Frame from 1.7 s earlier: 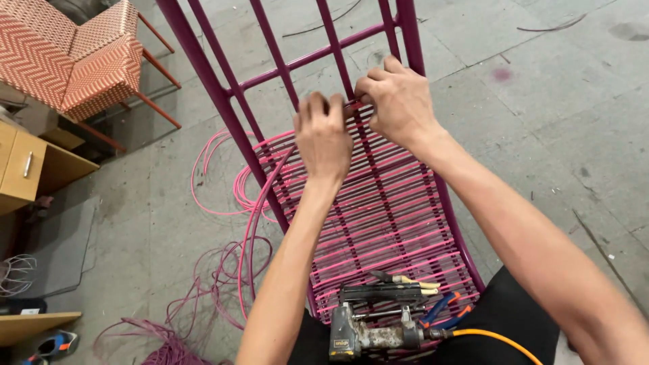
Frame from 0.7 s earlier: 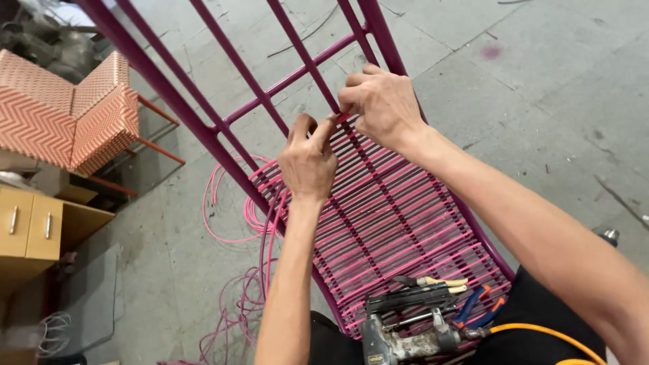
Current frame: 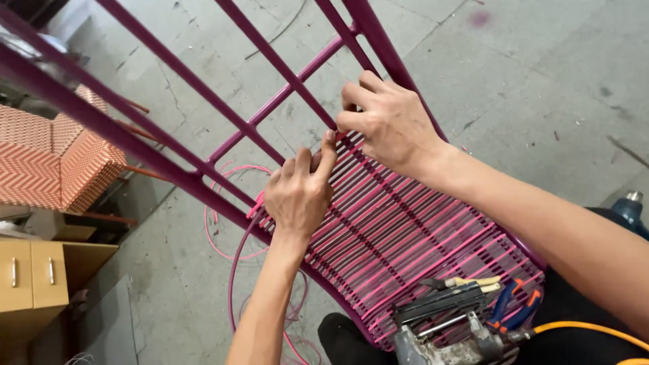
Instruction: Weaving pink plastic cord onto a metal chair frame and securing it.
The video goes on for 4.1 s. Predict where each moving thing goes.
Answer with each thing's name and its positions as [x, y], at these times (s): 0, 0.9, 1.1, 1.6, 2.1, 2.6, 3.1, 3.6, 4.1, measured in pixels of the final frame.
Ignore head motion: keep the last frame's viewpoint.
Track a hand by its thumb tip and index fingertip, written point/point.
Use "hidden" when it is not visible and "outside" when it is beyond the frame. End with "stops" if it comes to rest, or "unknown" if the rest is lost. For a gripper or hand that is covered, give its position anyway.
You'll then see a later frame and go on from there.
pink and purple plastic cords: [260, 211] [260, 199] [252, 198] [250, 198] [251, 198] [264, 206] [272, 218] [289, 202] [302, 190]
left hand: [315, 161]/[329, 134] [313, 150]/[329, 133] [314, 150]/[326, 136] [313, 142]/[322, 131] [308, 145]/[329, 130] [314, 153]/[329, 136] [313, 165]/[313, 134] [197, 248]/[240, 206] [315, 226]/[267, 188]
right hand: [359, 132]/[352, 129] [361, 146]/[345, 119] [363, 143]/[344, 121] [359, 146]/[339, 123] [371, 111]/[352, 105] [364, 116]/[349, 109] [348, 123]/[355, 118] [340, 124]/[348, 119] [346, 127]/[355, 121]

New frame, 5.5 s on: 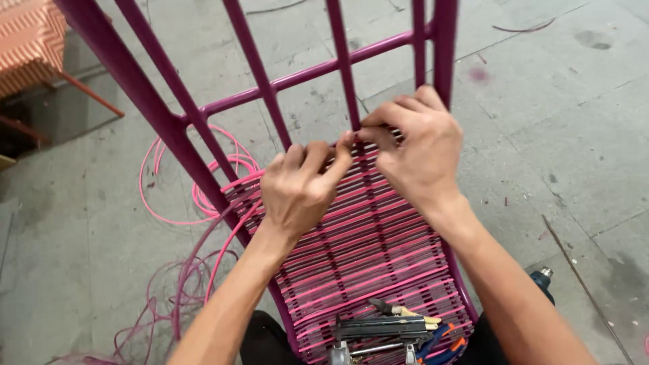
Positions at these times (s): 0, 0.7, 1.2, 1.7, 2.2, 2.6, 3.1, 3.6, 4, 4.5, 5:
grey pneumatic staple gun: [377, 343] [377, 343] [377, 343] [369, 354] [392, 304] [447, 230] [444, 230] [441, 232] [437, 231] [409, 211] outside
pink and purple plastic cords: [253, 201] [253, 190] [259, 188] [261, 187] [262, 187] [266, 187] [267, 187] [268, 188] [268, 184] [266, 188] [247, 210]
left hand: [334, 154]/[345, 140] [343, 142]/[337, 152] [345, 143]/[343, 145] [342, 141]/[356, 132] [343, 144]/[359, 136] [346, 145]/[360, 138] [342, 143]/[360, 138] [345, 143]/[362, 138] [349, 142]/[358, 140] [341, 150]/[359, 141] [324, 158]/[341, 138]
right hand: [368, 126]/[370, 125] [389, 122]/[377, 126] [387, 125]/[384, 126] outside/[356, 349] [388, 338]/[384, 311] [419, 258]/[423, 230] [414, 266]/[418, 232] [412, 259]/[408, 236] [408, 255]/[409, 228] [395, 247]/[407, 230] outside/[370, 355]

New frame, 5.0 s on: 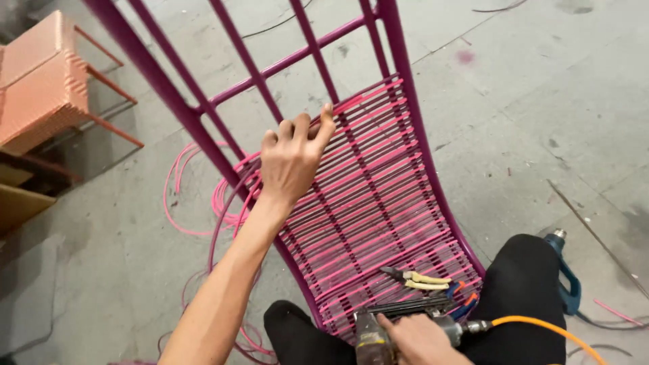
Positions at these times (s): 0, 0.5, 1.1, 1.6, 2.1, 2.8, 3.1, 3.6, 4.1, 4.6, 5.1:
grey pneumatic staple gun: [390, 331] [386, 332] [401, 332] [401, 332] [401, 332] [401, 332] [401, 332] [395, 325] [393, 268] [374, 213] [362, 210]
pink and purple plastic cords: [255, 172] [248, 197] [240, 193] [239, 194] [235, 184] [228, 178] [228, 176] [223, 178] stops
left hand: [310, 126]/[321, 107] [303, 137]/[294, 139] [292, 134]/[280, 135] [280, 149]/[293, 127] [290, 142]/[294, 135] [288, 139]/[296, 133] [291, 134]/[294, 136] [283, 133]/[293, 132] [286, 134]/[292, 128] [284, 134]/[284, 136] [273, 139]/[290, 134]
right hand: [402, 351]/[382, 316] [404, 351]/[382, 324] [304, 118]/[297, 119] [325, 121]/[308, 115] [327, 119]/[313, 115] [313, 129]/[316, 123] [319, 123]/[315, 122] [410, 345]/[373, 326] [379, 299]/[382, 268] [370, 229]/[354, 216] [336, 233]/[345, 206]

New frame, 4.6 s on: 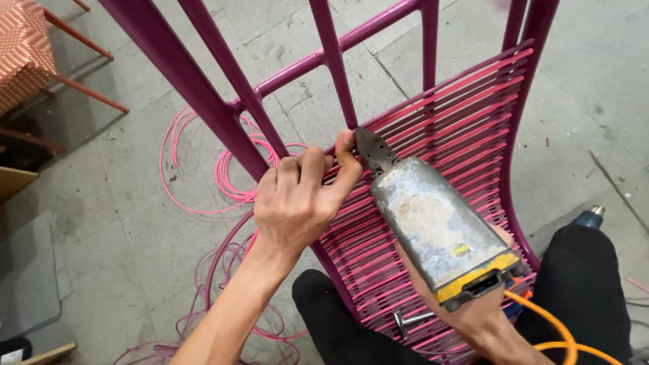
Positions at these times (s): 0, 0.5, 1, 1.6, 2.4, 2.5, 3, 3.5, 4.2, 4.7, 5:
grey pneumatic staple gun: [438, 225] [434, 232] [429, 237] [423, 215] [439, 348] [437, 348] [444, 341] stops
pink and purple plastic cords: [250, 216] [254, 217] [254, 212] [261, 226] [308, 184] [294, 193] [278, 198] [278, 187] [286, 176] [291, 174] [284, 183]
left hand: [338, 142]/[337, 145] [321, 149]/[345, 140] [322, 147]/[343, 143] [334, 163]/[349, 149] [288, 202]/[284, 202] [279, 205]/[272, 206] [281, 209]/[269, 209] [273, 192]/[261, 194] [268, 203]/[278, 178] [273, 198]/[285, 169] [282, 196]/[298, 175]
right hand: [444, 254]/[413, 230] [405, 266]/[416, 230] [401, 262]/[411, 238] [411, 268]/[442, 230] outside/[426, 324] outside/[424, 324] [407, 217]/[398, 200] [329, 149]/[312, 150] [317, 156]/[306, 156] [308, 148]/[302, 152] [312, 148]/[310, 151]

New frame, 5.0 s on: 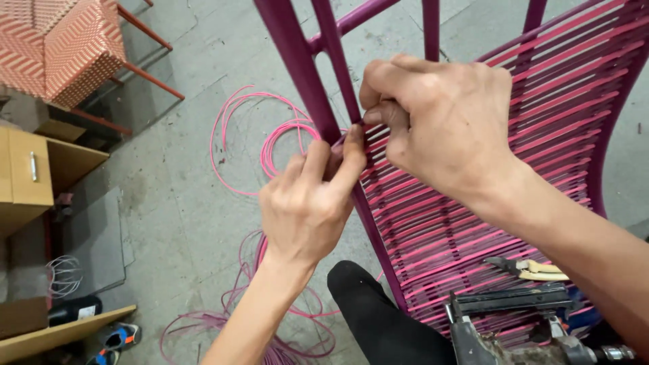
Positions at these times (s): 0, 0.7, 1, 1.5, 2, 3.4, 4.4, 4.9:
grey pneumatic staple gun: [507, 333] [507, 333] [487, 326] [481, 259] [467, 190] [459, 203] [439, 207] [425, 198]
pink and purple plastic cords: [341, 138] [335, 141] [332, 141] [327, 149] [297, 150] [258, 245] [261, 239] [261, 258]
left hand: [336, 155]/[357, 130] [333, 148]/[348, 134] [328, 146]/[347, 125] [325, 163]/[342, 126] [321, 157]/[325, 128] [340, 167]/[330, 121] [346, 172]/[328, 125] [330, 164]/[324, 140]
right hand: [377, 94]/[376, 97] [468, 275]/[438, 249] [505, 345]/[462, 319] [469, 288]/[469, 245] [441, 257]/[419, 231] [423, 258]/[423, 229] [412, 258]/[415, 229] [415, 262]/[425, 244]

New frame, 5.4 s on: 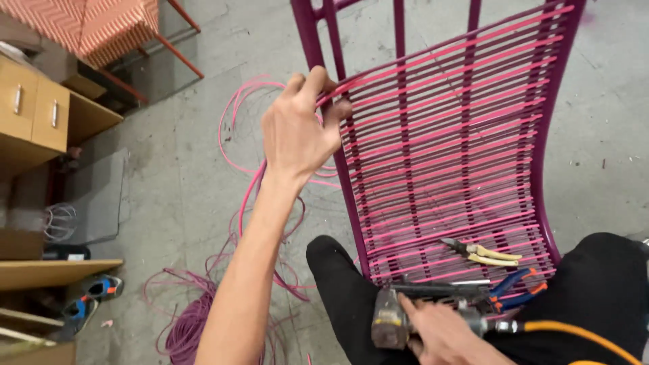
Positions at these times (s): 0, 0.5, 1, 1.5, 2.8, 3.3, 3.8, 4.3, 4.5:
grey pneumatic staple gun: [408, 314] [421, 306] stops
cream-handled cutters: [482, 253] [483, 248] [466, 240] [384, 135] [407, 177] [454, 257] [461, 268] [517, 293] [517, 293]
pink and purple plastic cords: [324, 99] [330, 93] [311, 84] [317, 91] [323, 87] [332, 78] [342, 97] [404, 162] [398, 154]
left hand: [335, 101]/[328, 90] [320, 111]/[319, 101] [317, 86]/[309, 88] [328, 86]/[319, 87] [348, 80]/[321, 91] [343, 72]/[330, 89] [337, 101]/[325, 98] [482, 113]/[483, 106] [482, 109]/[481, 102]
right hand: [416, 342]/[400, 294] [495, 257]/[493, 235] [472, 258]/[469, 238] [367, 135]/[374, 146] [379, 178]/[399, 188] [439, 268]/[444, 250] [446, 259]/[440, 231] [492, 71]/[451, 90] [497, 78]/[473, 97]

